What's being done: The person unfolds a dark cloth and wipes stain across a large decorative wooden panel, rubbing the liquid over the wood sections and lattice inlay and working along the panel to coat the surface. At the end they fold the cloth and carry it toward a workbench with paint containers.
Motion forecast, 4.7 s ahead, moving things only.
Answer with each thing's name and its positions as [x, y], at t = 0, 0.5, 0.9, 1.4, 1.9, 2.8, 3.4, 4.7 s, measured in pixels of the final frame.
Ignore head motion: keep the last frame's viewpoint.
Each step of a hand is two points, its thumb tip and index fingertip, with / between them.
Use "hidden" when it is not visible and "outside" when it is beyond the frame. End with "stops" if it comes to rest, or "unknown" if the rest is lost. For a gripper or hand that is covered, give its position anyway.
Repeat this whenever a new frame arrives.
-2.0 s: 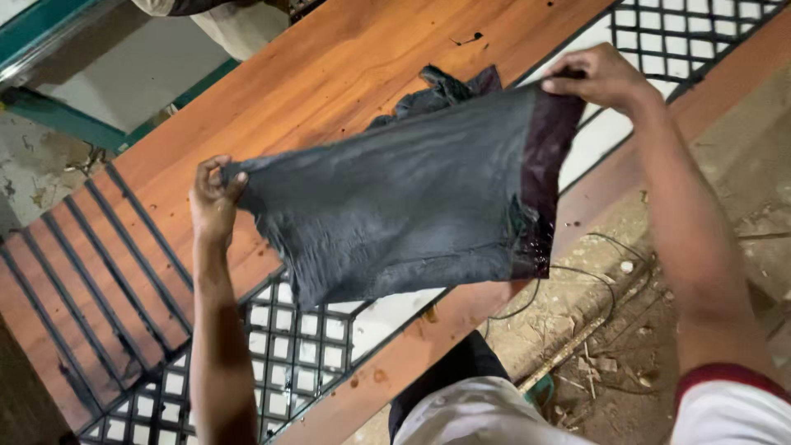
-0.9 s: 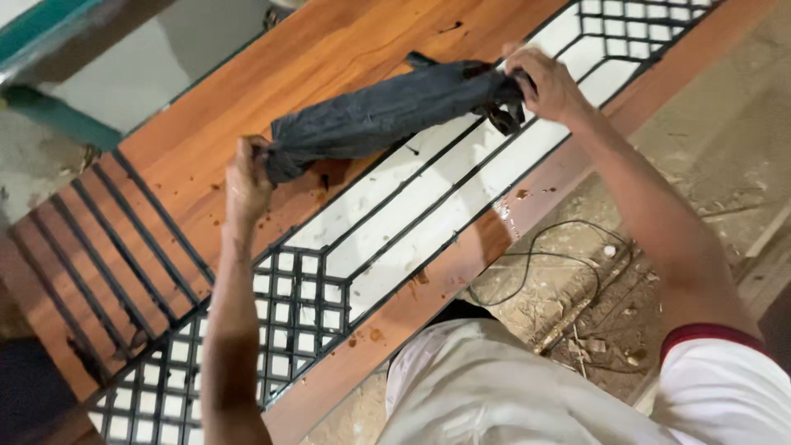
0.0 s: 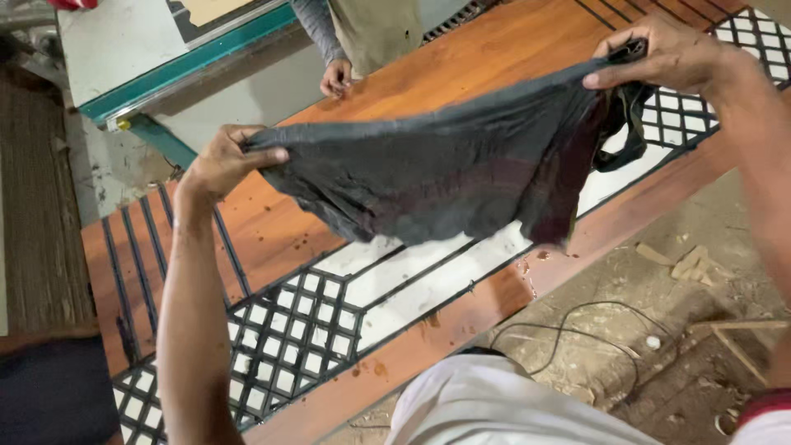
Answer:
dark grey cloth with maroon trim: [457, 161] [435, 140] [391, 169] [388, 181] [381, 89] [419, 232] [412, 237] [250, 424]
left hand: [284, 150]/[284, 144] [410, 98]/[408, 103] [384, 117]/[381, 110] [304, 130]/[301, 120] [311, 65]/[308, 45] [380, 218]/[349, 195] [414, 257]/[400, 238] [254, 444]/[230, 433]
right hand: [597, 83]/[600, 74] [462, 95]/[450, 97] [429, 140]/[423, 77] [416, 109]/[425, 88] [449, 45]/[438, 34] [452, 196]/[464, 160] [415, 254]/[413, 223] [252, 444]/[233, 416]

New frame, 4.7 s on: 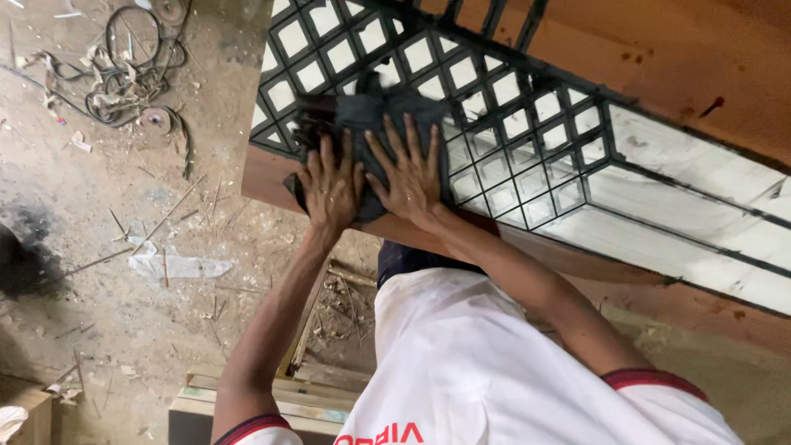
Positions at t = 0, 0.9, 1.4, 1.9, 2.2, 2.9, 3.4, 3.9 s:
dark grey cloth with maroon trim: [373, 151] [529, 210] [550, 224] [348, 178] [301, 135] [432, 159] [344, 134] outside
left hand: [359, 167]/[345, 135] [524, 228]/[525, 198] [535, 240]/[542, 218] [346, 192]/[326, 170] [296, 142]/[268, 119] [440, 182]/[430, 156] [347, 145]/[327, 121] [344, 6]/outside
right hand: [368, 175]/[369, 132] [536, 242]/[549, 211] [545, 248]/[562, 221] [360, 200]/[345, 166] [305, 146]/[282, 113] [452, 190]/[450, 157] [354, 150]/[341, 114] [351, 9]/outside

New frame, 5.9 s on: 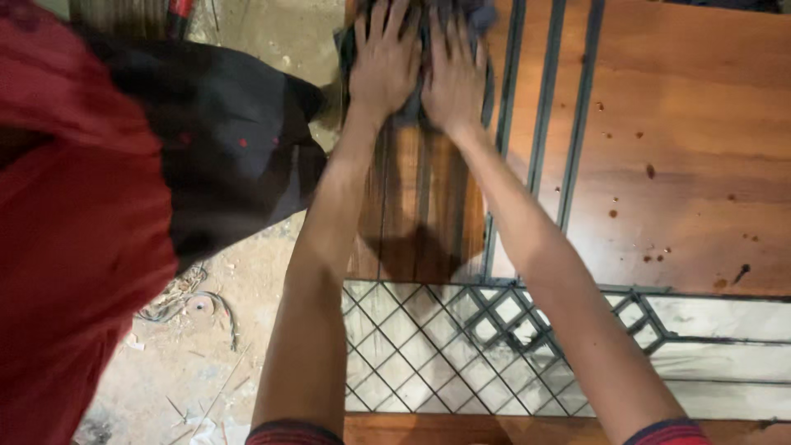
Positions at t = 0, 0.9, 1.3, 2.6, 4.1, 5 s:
dark grey cloth with maroon trim: [418, 52] [413, 65] [418, 66] [491, 34] [549, 41] [541, 98]
right hand: [425, 56]/[431, 5] [425, 73]/[428, 31] [423, 67]/[432, 22] [504, 33]/outside unknown

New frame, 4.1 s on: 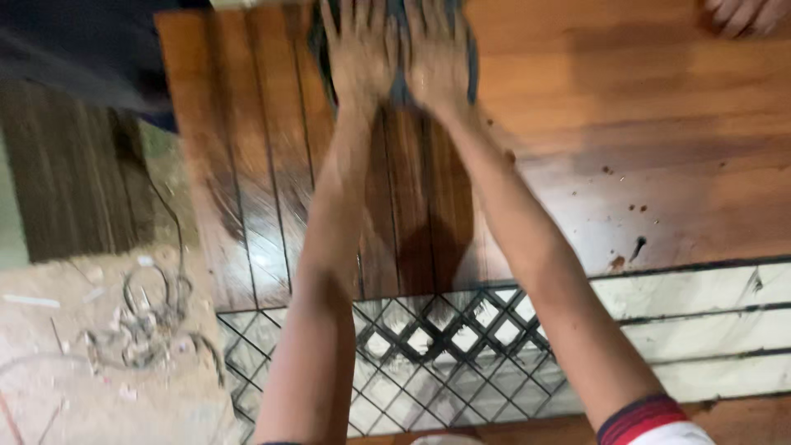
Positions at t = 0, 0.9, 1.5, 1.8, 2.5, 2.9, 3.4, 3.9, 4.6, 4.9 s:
dark grey cloth with maroon trim: [395, 40] [402, 97] [383, 103] [349, 197] [288, 38] [374, 100] outside [316, 190] [479, 49] [448, 31]
left hand: [393, 30]/outside [402, 103]/[386, 63] [385, 112]/[365, 70] [342, 205]/[320, 172] [274, 28]/outside [374, 103]/[354, 59] outside [314, 192]/[284, 161] [482, 54]/[473, 3] [452, 33]/outside

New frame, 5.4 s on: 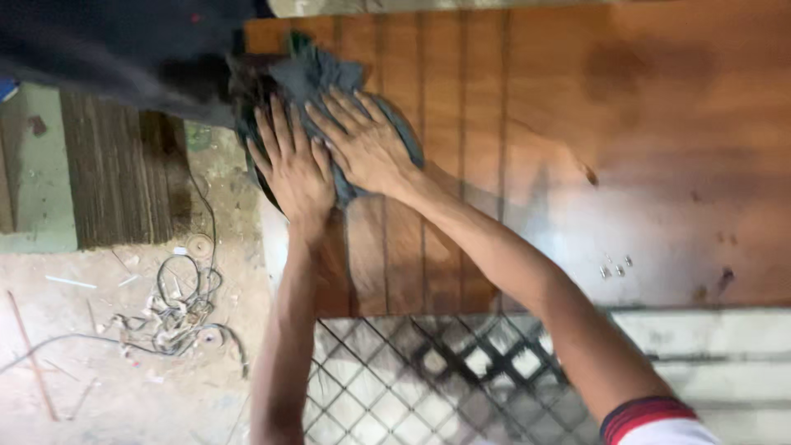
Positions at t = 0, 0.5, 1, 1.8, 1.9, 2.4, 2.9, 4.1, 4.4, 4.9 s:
dark grey cloth with maroon trim: [321, 124] [593, 256] [403, 302] [533, 346] [544, 359] [336, 398] [322, 318] stops
left hand: [323, 136]/[296, 99] [600, 285]/[595, 244] [405, 321]/[381, 291] [541, 373]/[527, 337] [552, 381]/[539, 346] [340, 406]/[312, 391] [324, 319]/[286, 306] [320, 317]/[286, 306] [322, 315]/[288, 304] [321, 307]/[285, 293]
right hand: [332, 142]/[318, 103] [603, 285]/[615, 252] [411, 322]/[401, 290] [548, 373]/[548, 342] [557, 383]/[560, 351] [349, 404]/[325, 383] [323, 325]/[296, 303] [322, 328]/[295, 306] [322, 323]/[294, 303] [320, 316]/[291, 294]

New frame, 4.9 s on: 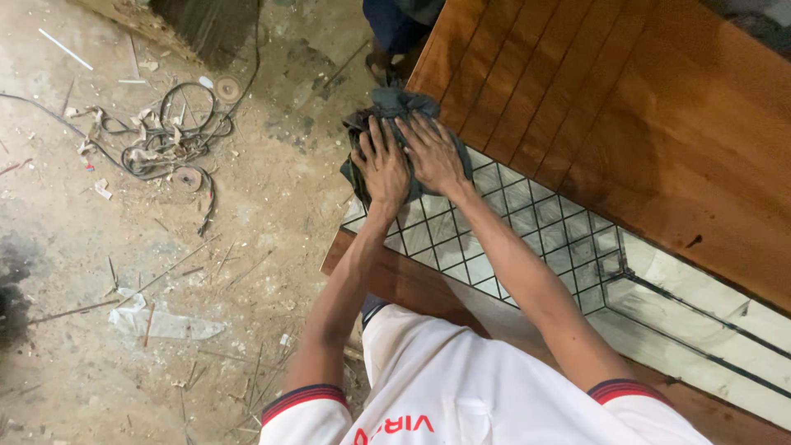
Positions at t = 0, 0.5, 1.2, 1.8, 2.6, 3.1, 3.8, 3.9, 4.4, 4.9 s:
dark grey cloth with maroon trim: [403, 151] [452, 219] [371, 238] [377, 213] [528, 268] [446, 221] [563, 221] [600, 248] [518, 208] [598, 238]
left hand: [402, 149]/[383, 119] [451, 237]/[452, 208] [370, 238]/[351, 215] [379, 213]/[363, 187] [532, 285]/[544, 256] [439, 223]/[433, 190] [562, 231]/[570, 201] [598, 258]/[608, 230] [505, 215]/[507, 189] [597, 256]/[607, 225]
right hand: [405, 149]/[397, 117] [455, 239]/[464, 211] [374, 241]/[362, 213] [383, 216]/[373, 186] [531, 290]/[550, 266] [454, 227]/[452, 195] [569, 238]/[583, 209] [604, 264]/[621, 239] [513, 220]/[528, 192] [603, 262]/[621, 236]

